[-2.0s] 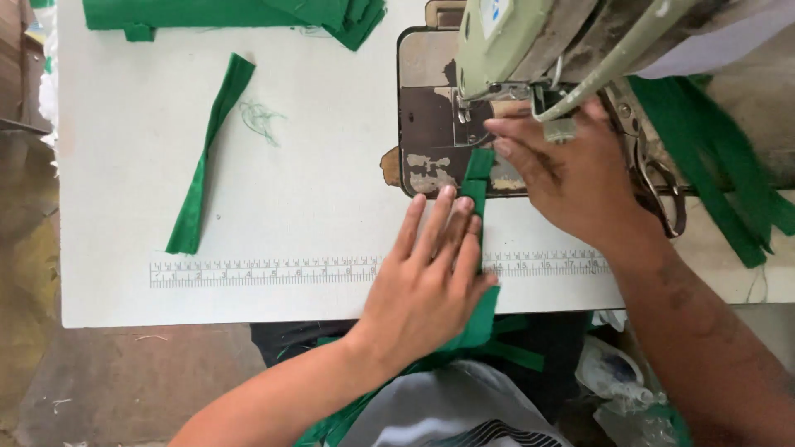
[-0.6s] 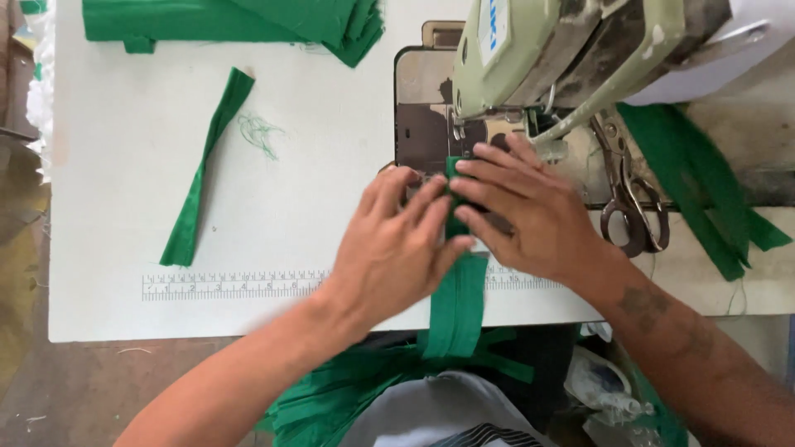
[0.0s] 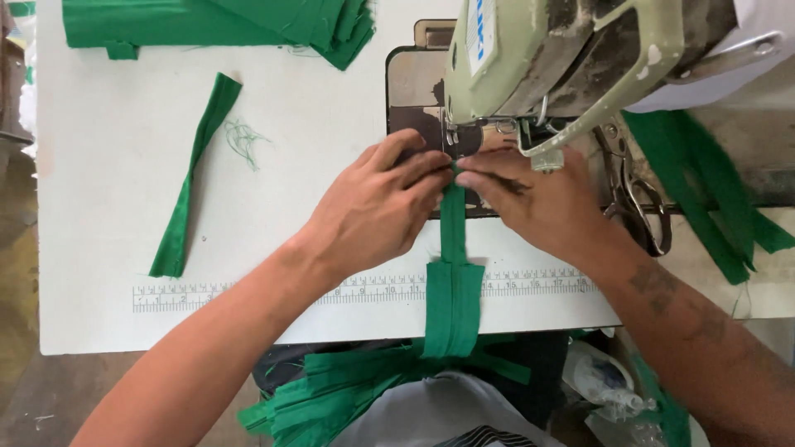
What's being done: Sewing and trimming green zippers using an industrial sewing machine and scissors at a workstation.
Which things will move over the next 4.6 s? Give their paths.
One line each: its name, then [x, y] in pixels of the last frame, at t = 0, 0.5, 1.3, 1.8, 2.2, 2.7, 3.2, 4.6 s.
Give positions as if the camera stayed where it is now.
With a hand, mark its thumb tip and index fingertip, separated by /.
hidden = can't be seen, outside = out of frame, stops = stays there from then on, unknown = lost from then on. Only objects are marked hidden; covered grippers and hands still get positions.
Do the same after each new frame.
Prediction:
green zipper with fabric tab: [453, 298] [453, 297] [454, 303] [442, 304] [294, 322] [235, 190] stops
left hand: [442, 196]/[448, 175] [443, 179]/[445, 166] [434, 172]/[448, 167] [459, 240]/[449, 178] [418, 186]/[428, 165] [412, 212]/[441, 180] [424, 209]/[442, 175] [437, 238]/[441, 183]
right hand: [464, 180]/[466, 164] [467, 181]/[467, 163] [469, 179]/[465, 171] [490, 209]/[457, 178] [442, 257]/[451, 190] [434, 254]/[447, 183] [458, 204]/[452, 181] [456, 215]/[452, 184]

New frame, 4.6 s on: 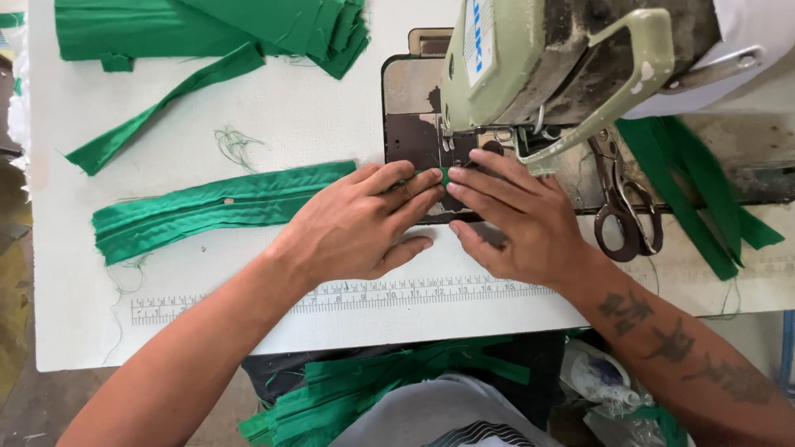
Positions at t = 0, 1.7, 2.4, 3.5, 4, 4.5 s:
green zipper with fabric tab: [238, 200] [240, 185] [240, 189] [228, 169] [230, 174] [158, 212]
left hand: [435, 243]/[438, 189] [440, 222]/[437, 158] [441, 228]/[438, 162] [424, 100]/[441, 98] [383, 73]/[401, 61] [329, 168]/[347, 162]
right hand: [453, 219]/[448, 190] [592, 155]/[600, 140] [767, 209]/outside unknown

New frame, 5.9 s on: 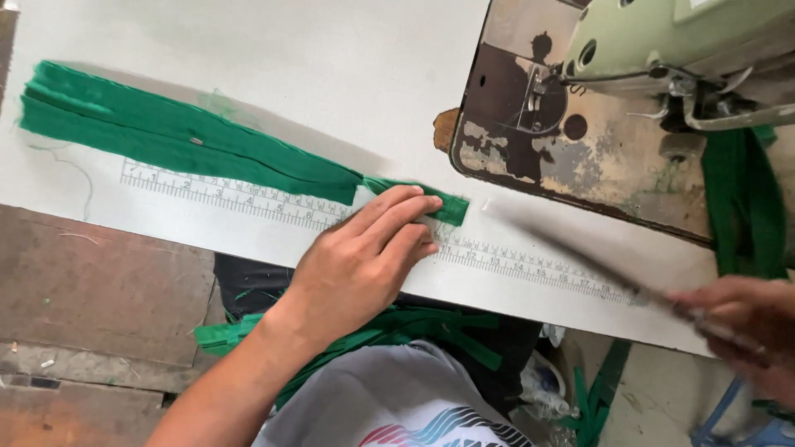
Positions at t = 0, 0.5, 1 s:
metal scissors with dark handles: [646, 292] [618, 299] [673, 306]
left hand: [433, 239]/[428, 223] [433, 240]/[425, 227] [431, 260]/[446, 239]
right hand: [715, 301]/[681, 295] [703, 370]/[627, 290] [701, 325]/[719, 333]

